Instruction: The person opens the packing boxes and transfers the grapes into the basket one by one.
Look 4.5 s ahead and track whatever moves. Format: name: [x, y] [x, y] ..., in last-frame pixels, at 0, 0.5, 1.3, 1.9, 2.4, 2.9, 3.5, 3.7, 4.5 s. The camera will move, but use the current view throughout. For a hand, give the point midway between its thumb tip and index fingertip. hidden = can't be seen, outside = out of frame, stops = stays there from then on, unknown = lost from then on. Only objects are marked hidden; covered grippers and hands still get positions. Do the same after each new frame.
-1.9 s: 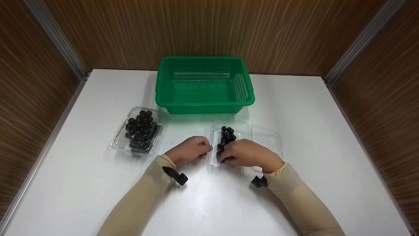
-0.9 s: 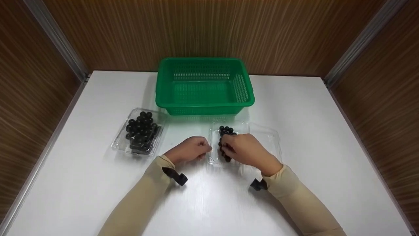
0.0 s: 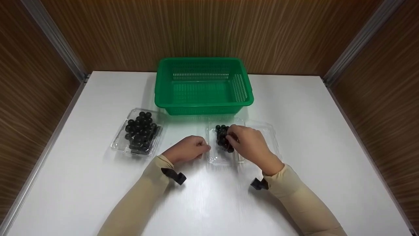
right hand: [232, 135] [233, 139] [233, 142] [233, 143] [235, 138] [239, 127] stops

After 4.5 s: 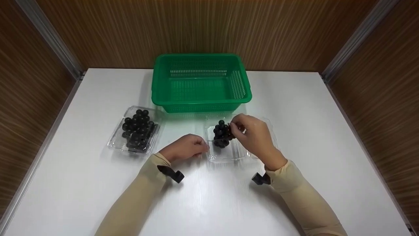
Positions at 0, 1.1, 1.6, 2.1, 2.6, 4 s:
small bunch of dark grapes: [223, 133] [224, 132] [226, 127] [229, 119] [233, 104] [226, 88]
right hand: [236, 123] [238, 122] [241, 119] [246, 112] [252, 96] [239, 80]

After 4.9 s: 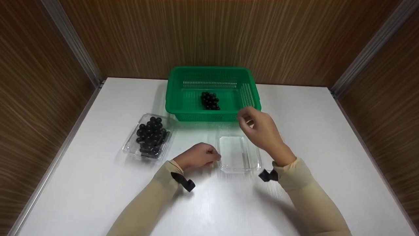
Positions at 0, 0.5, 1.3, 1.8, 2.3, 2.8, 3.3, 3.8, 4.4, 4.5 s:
clear plastic clamshell box: [149, 137] [149, 137] [149, 137] [149, 137] [149, 137] [149, 137] [149, 137] [151, 138] [170, 142] [174, 144]
large bunch of dark grapes: [151, 136] [151, 136] [151, 136] [151, 136] [151, 136] [151, 136] [151, 136] [154, 134] [171, 139] [175, 141]
left hand: [223, 157] [219, 157] [220, 156] [218, 154] [216, 151] [212, 151] [183, 132] [155, 126] [169, 132] [172, 133]
right hand: [243, 115] [247, 126] [233, 149] [225, 157] stops

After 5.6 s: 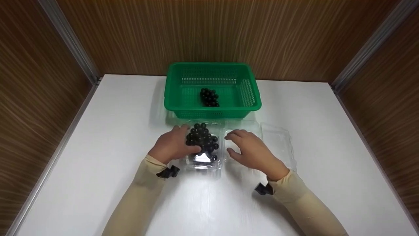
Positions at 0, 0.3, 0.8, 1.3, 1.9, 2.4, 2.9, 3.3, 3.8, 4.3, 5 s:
clear plastic clamshell box: [253, 145] [257, 145] [262, 144] [266, 143] [272, 142] stops
clear plastic clamshell box: [204, 144] [209, 145] [212, 144] [214, 143] [215, 143] [217, 142] [217, 141] [217, 141] [218, 141] stops
large bunch of dark grapes: [202, 141] [208, 141] [212, 139] [215, 138] [224, 133] stops
left hand: [199, 135] [202, 134] [206, 133] [208, 133] [197, 146] [200, 149] [200, 149] [201, 149] [200, 149] [202, 152] [203, 152]
right hand: [230, 142] [230, 143] [228, 145] [229, 146] [218, 156] [205, 160] [204, 162] [201, 158] [205, 159] [206, 157] [208, 156]

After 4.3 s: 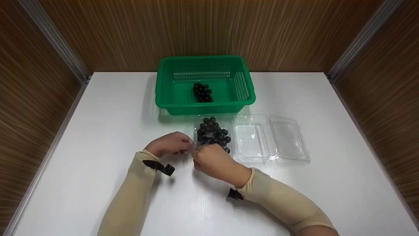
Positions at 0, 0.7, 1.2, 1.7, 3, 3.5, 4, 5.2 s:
right hand: [200, 155] [202, 153] [202, 149] [201, 148] [205, 146] [204, 148] [204, 149] [213, 143]

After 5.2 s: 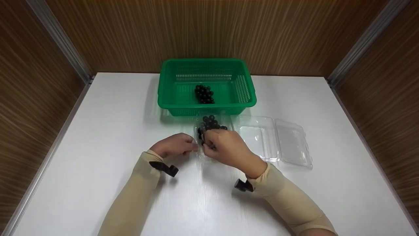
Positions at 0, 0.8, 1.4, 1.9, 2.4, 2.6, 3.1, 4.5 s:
large bunch of dark grapes: [211, 130] [211, 130] [211, 130] [211, 130] [211, 130] [211, 130] [211, 130] [210, 139]
left hand: [198, 149] [197, 150] [195, 150] [195, 149] [196, 150] [196, 150] [196, 150] [197, 132]
right hand: [213, 144] [219, 146] [234, 136] [243, 128] [257, 126] [257, 127] [250, 133] [227, 142]

